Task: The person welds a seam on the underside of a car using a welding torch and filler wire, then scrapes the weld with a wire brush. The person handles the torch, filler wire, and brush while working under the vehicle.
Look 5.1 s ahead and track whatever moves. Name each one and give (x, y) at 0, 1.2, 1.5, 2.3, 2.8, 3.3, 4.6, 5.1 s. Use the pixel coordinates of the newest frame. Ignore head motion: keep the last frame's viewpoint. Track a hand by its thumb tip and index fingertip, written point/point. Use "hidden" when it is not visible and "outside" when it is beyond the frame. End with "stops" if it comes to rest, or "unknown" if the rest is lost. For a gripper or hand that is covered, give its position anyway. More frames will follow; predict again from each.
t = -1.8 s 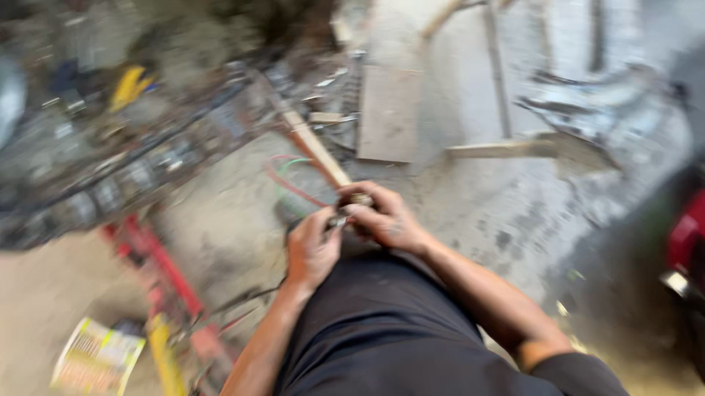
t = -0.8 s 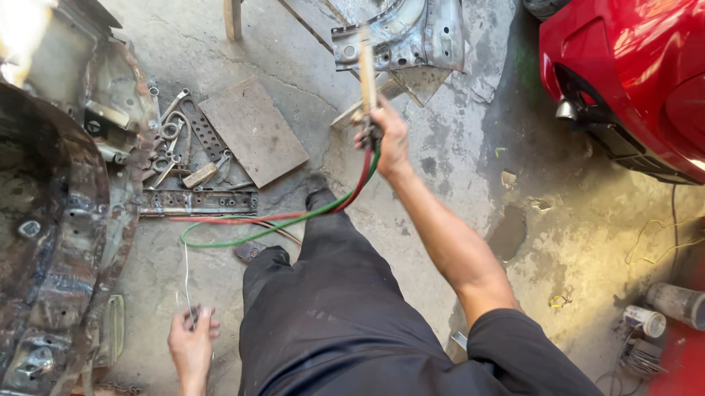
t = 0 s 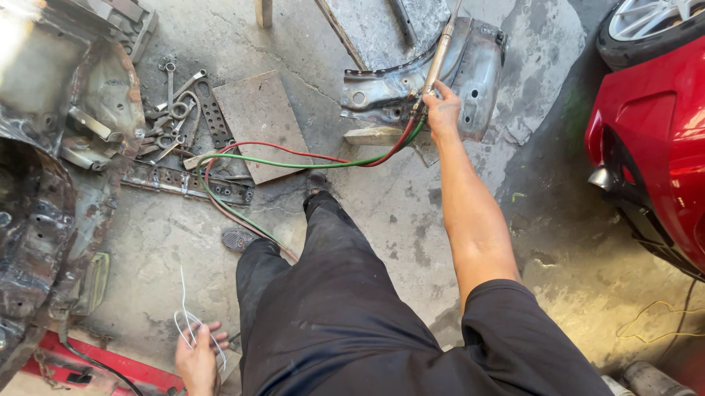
brass welding torch with red and green hoses: (436, 64) (299, 161) (246, 198) hidden hidden hidden hidden hidden
bent piece of filler wire: (195, 330) (128, 320) (74, 274) outside outside hidden hidden hidden
left hand: (202, 326)/(200, 319) (133, 329)/(135, 307) (120, 387)/(122, 373) outside/(178, 387) outside outside (195, 379)/(207, 371) (95, 395)/(103, 388)
right hand: (420, 82)/(429, 60) (149, 349)/(139, 340) (78, 283)/(65, 255) outside outside outside outside outside

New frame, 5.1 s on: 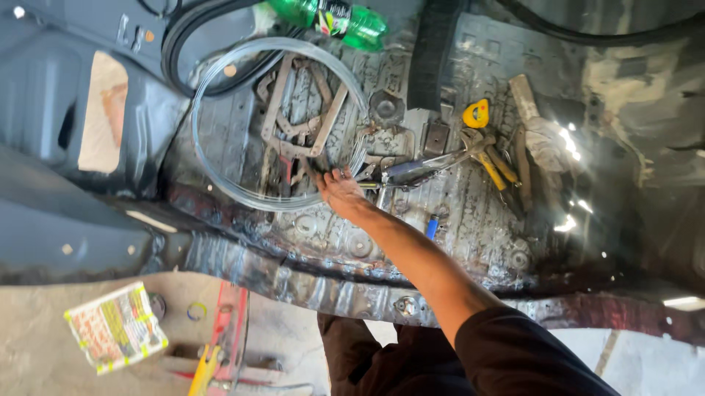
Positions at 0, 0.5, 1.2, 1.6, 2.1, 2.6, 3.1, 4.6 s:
large coil of silver wire: (280, 123) (284, 125) (295, 107) (297, 112) (328, 110) (414, 108) (479, 102) (506, 113)
blue lighter: (433, 228) (433, 228) (433, 228) (433, 228) (433, 228) (433, 228) (433, 228) (423, 209)
large rusty C-clamp locking pliers: (295, 141) (295, 141) (293, 144) (293, 140) (356, 122) (369, 134) (365, 119) (377, 123)
small yellow-handled screwdriver: (372, 185) (372, 185) (372, 185) (372, 185) (372, 185) (372, 185) (372, 185) (326, 162)
left hand: (309, 355)/(308, 351) (290, 232)/(283, 218) (292, 174)/(284, 149) (300, 175)/(283, 158) (402, 148)/(392, 135) (301, 193)/(325, 185) (390, 123)/(372, 99) (328, 163)/(325, 152)
right hand: (329, 192)/(318, 173) (342, 204)/(333, 193) (355, 168)/(348, 152) (344, 185)/(338, 166) (377, 168)/(360, 152) (471, 176)/(459, 163) (549, 176)/(526, 158) (424, 208)/(434, 195)

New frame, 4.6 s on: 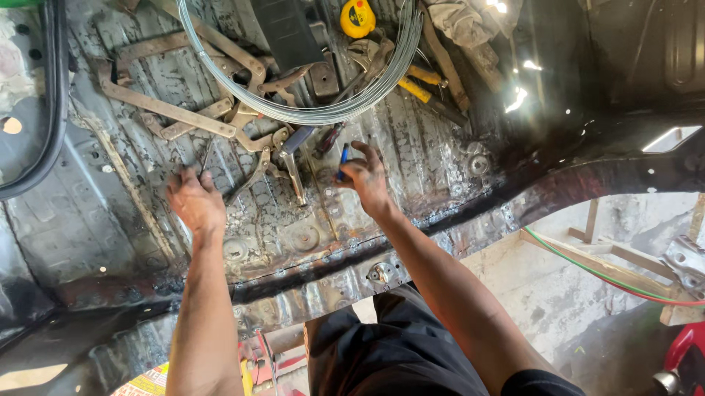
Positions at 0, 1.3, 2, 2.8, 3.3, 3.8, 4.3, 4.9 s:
blue lighter: (344, 162) (409, 100) (375, 95) stops
small yellow-handled screwdriver: (203, 167) (193, 184) stops
wooden-handled wire brush: (444, 61) (444, 61) (449, 60) (425, 207) (449, 108) (415, 230) (413, 223) (318, 256)
left hand: (207, 166)/(195, 156) (276, 151)/(262, 142) (310, 314)/(305, 306) (423, 245)/(415, 230) (343, 297)/(338, 288) (331, 374)/(328, 366) (354, 378)/(355, 370) (354, 394)/(357, 386)
right hand: (344, 161)/(351, 137) (404, 98)/(408, 62) (449, 79)/(458, 67) (425, 231)/(418, 232) (439, 120)/(434, 129) (445, 244)/(420, 219) (445, 227)/(420, 212) (345, 258)/(311, 245)

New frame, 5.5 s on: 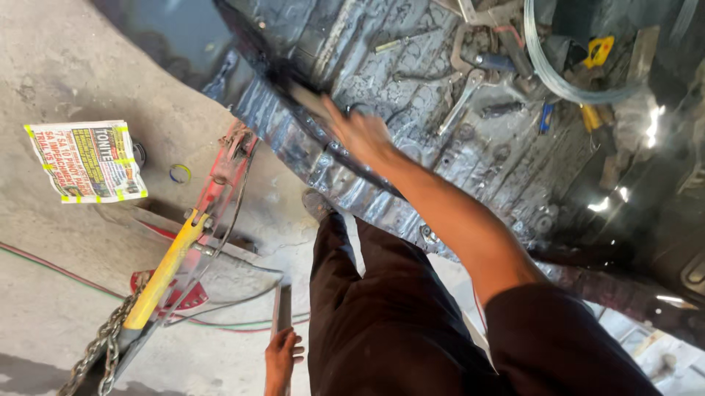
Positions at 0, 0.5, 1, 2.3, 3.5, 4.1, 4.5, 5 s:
wooden-handled wire brush: (316, 106) (332, 123) (305, 97) (330, 119) (316, 83) (329, 118) (432, 198) (394, 199)
left hand: (291, 333)/(292, 326) (293, 325)/(294, 319) (301, 327)/(300, 321) (300, 325)/(300, 319) (277, 328)/(280, 325) (260, 323)/(262, 316) (285, 329)/(286, 323) (298, 330)/(299, 325)
right hand: (332, 130)/(326, 96) (361, 148)/(346, 112) (324, 118)/(307, 80) (363, 138)/(333, 104) (336, 111)/(326, 76) (350, 144)/(338, 116) (452, 216)/(442, 190) (400, 226)/(401, 202)

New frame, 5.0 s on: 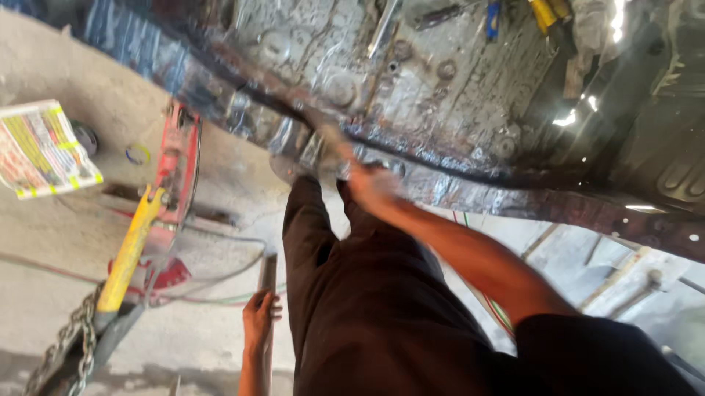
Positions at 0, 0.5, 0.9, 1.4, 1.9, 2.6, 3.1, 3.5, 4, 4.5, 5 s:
wooden-handled wire brush: (334, 140) (303, 148) (359, 189) (409, 166) (397, 148) (446, 167) (400, 137) (326, 104) (327, 131) (491, 176) (478, 160)
left hand: (269, 291)/(271, 287) (218, 281)/(221, 276) (150, 256)/(157, 252) (147, 242)/(153, 236) (122, 284)/(128, 279) (220, 269)/(222, 264) (351, 176)/(356, 179) (315, 136)/(310, 107) (302, 143)/(317, 115) (461, 179)/(488, 164) (452, 163)/(479, 148)
right hand: (346, 169)/(340, 142) (306, 188)/(304, 170) (350, 218)/(353, 205) (411, 193)/(411, 164) (408, 172)/(412, 162) (462, 191)/(446, 162) (387, 169)/(409, 145) (375, 229)/(387, 210) (349, 278)/(355, 268) (345, 294)/(349, 286) (357, 306)/(359, 297)

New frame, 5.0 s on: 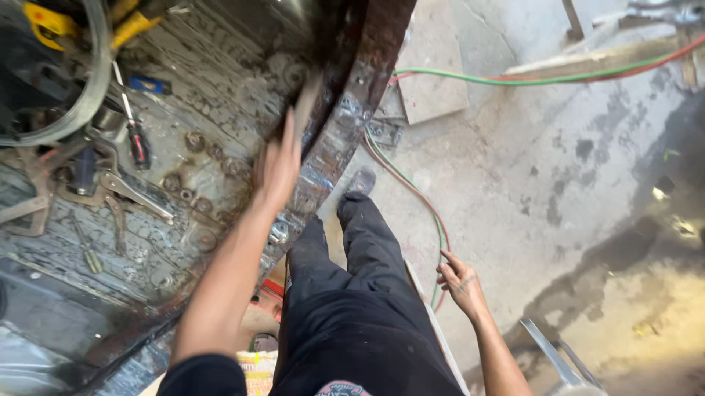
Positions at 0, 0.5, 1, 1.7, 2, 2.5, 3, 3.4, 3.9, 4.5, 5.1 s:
wooden-handled wire brush: (305, 108) (330, 72) (357, 6) (333, 85) (317, 113) (291, 158) (258, 209) (291, 156) (362, 199) (359, 116) (401, 13)
left hand: (300, 140)/(290, 106) (330, 99)/(323, 62) (355, 24)/outside (334, 96)/(325, 62) outside (288, 178)/(281, 143) (259, 234)/(249, 203) (279, 188)/(275, 159) (360, 243)/(348, 212) (314, 281)/(309, 258) (315, 258)/(309, 238)
right hand: (444, 266)/(442, 253) (465, 256)/(462, 244) (465, 261)/(464, 248) (480, 252)/(481, 242) (480, 241)/(480, 233) (482, 287)/(481, 278) (485, 240)/(484, 227) (464, 255)/(462, 242) (353, 230)/(352, 232) (358, 151)/(364, 153) (414, 53)/(405, 41)

